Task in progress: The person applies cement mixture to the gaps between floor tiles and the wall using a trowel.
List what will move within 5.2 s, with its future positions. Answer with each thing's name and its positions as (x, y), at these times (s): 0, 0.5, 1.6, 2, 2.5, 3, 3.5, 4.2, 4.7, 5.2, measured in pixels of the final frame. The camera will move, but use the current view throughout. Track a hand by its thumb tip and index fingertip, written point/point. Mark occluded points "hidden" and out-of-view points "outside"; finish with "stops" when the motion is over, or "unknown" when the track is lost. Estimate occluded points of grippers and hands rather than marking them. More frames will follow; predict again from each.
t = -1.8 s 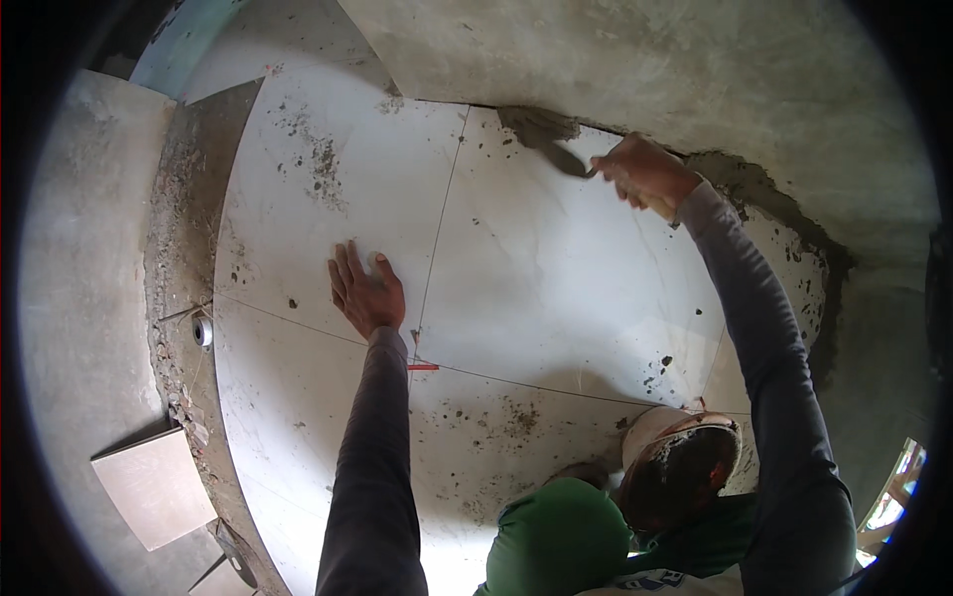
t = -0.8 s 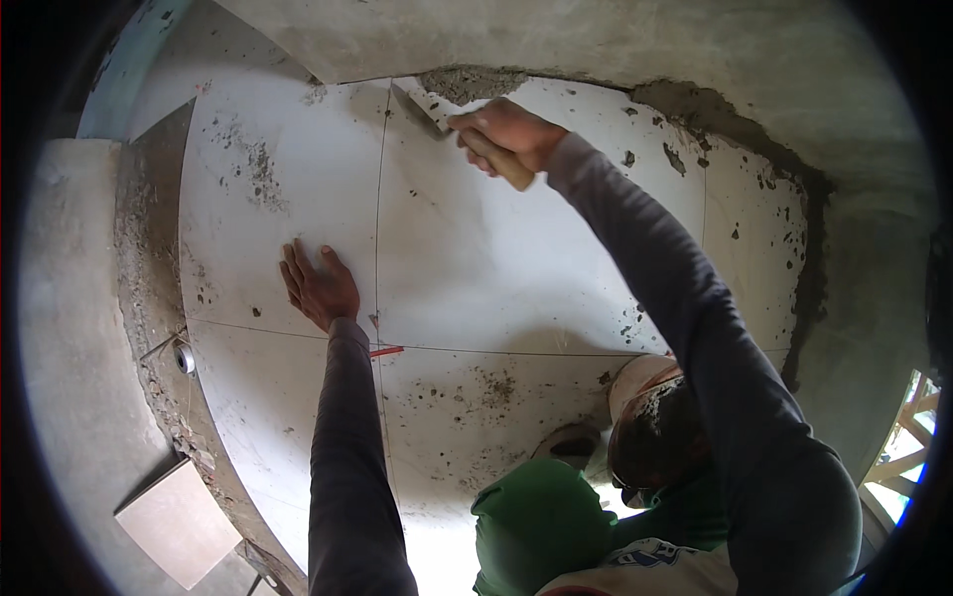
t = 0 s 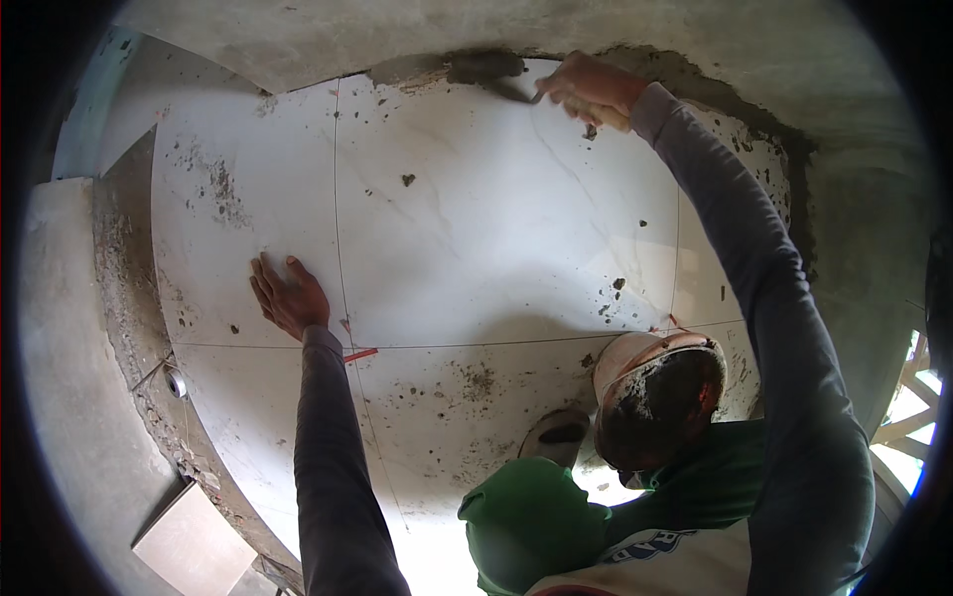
pointed trowel with wooden handle: (536, 98) (569, 103) (616, 78) (658, 78) (677, 119) (766, 130) (692, 85) (670, 88) (598, 66) (543, 65)
right hand: (538, 83)/(558, 102) (557, 95)/(573, 119) (624, 104)/(625, 96) (654, 95)/(656, 79) (682, 142)/(686, 128) (763, 144)/(764, 131) (702, 100)/(699, 85) (668, 98)/(672, 89) (598, 88)/(605, 86) (540, 82)/(554, 85)

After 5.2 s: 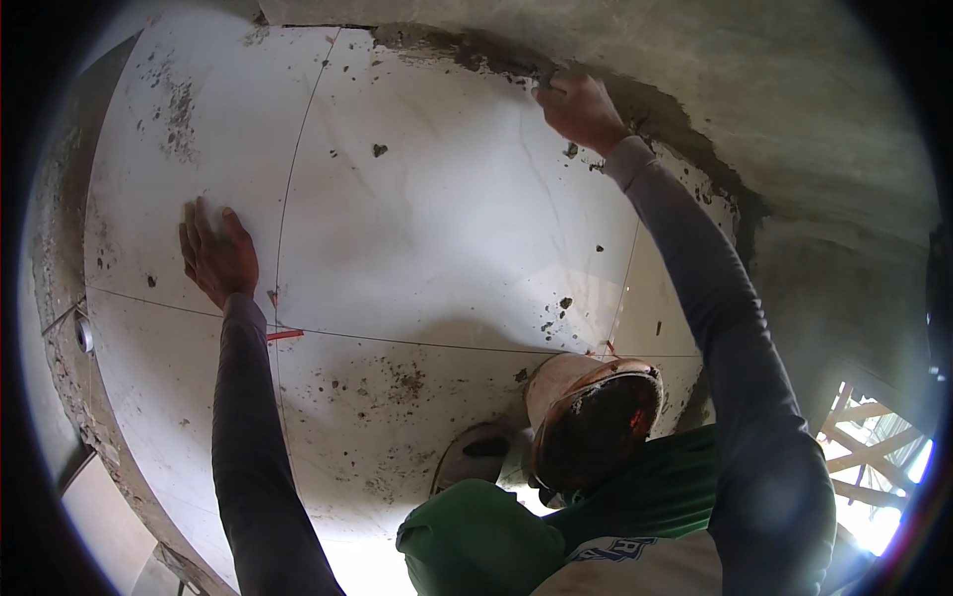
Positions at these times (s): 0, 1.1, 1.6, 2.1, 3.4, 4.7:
pointed trowel with wooden handle: (545, 74) (578, 56) (669, 401) (640, 413) (346, 72) (337, 21)
left hand: (226, 211)/(197, 199) (235, 202)/(205, 190) (219, 204)/(192, 188) (224, 246)/(198, 225) unknown
right hand: (537, 90)/(548, 97) (580, 86)/(588, 101) (685, 419)/(690, 412) (656, 426)/(667, 428) (351, 45)/(366, 60) (348, 54)/(372, 51)

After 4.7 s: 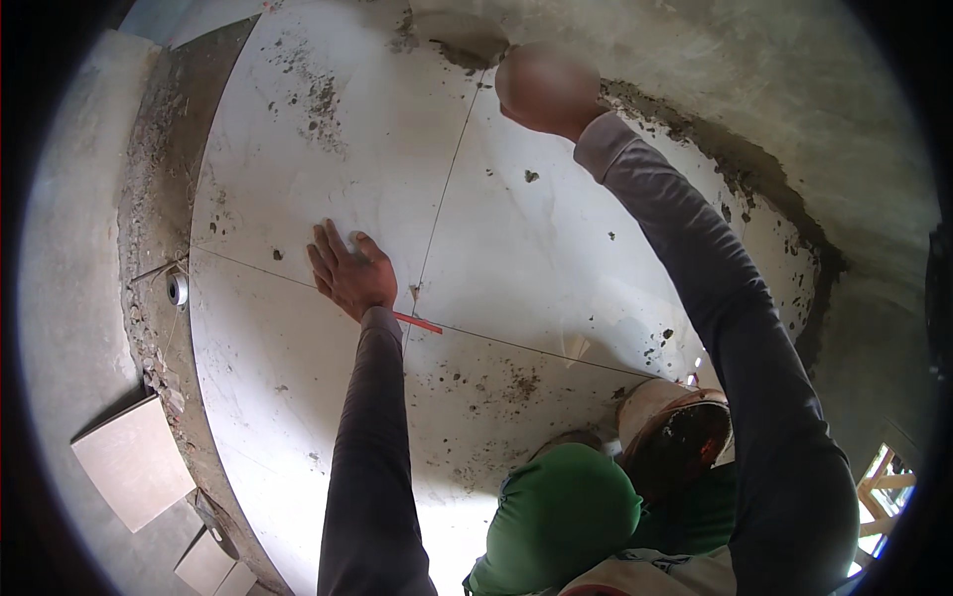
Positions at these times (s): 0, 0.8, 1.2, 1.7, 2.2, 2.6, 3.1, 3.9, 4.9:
pointed trowel with wooden handle: (494, 49) (568, 87) (497, 58) (490, 51) (614, 95) (777, 248) (681, 173) (620, 215) (455, 90)
right hand: (507, 83)/(526, 83) (577, 106)/(586, 99) (508, 95)/(514, 88) (496, 86)/(506, 82) (614, 125)/(618, 121) (750, 251)/(746, 256) (659, 194)/(659, 197) (648, 222)/(651, 218) (451, 109)/(472, 124)

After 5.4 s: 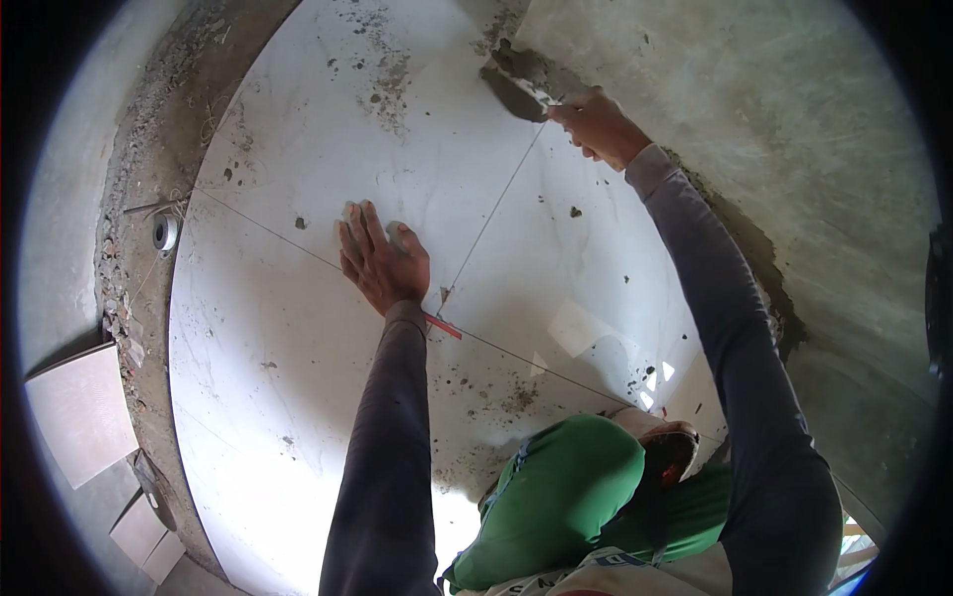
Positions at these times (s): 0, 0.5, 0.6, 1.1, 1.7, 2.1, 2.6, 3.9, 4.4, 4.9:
pointed trowel with wooden handle: (541, 112) (545, 107) (573, 89) (572, 96) (580, 86) (608, 117) (647, 134) (699, 183) (756, 434) (763, 474)
orange cement bucket: (663, 447) (663, 447) (663, 447) (663, 447) (663, 447) (663, 447) (663, 447) (663, 447) (663, 447) (656, 467)
right hand: (557, 109)/(573, 127) (568, 103)/(584, 121) (573, 98)/(587, 115) (584, 118)/(593, 124) (584, 128)/(589, 120) (611, 151)/(613, 134) (640, 164)/(642, 157) (691, 211)/(695, 200) (744, 471)/(750, 465) (747, 507)/(743, 501)

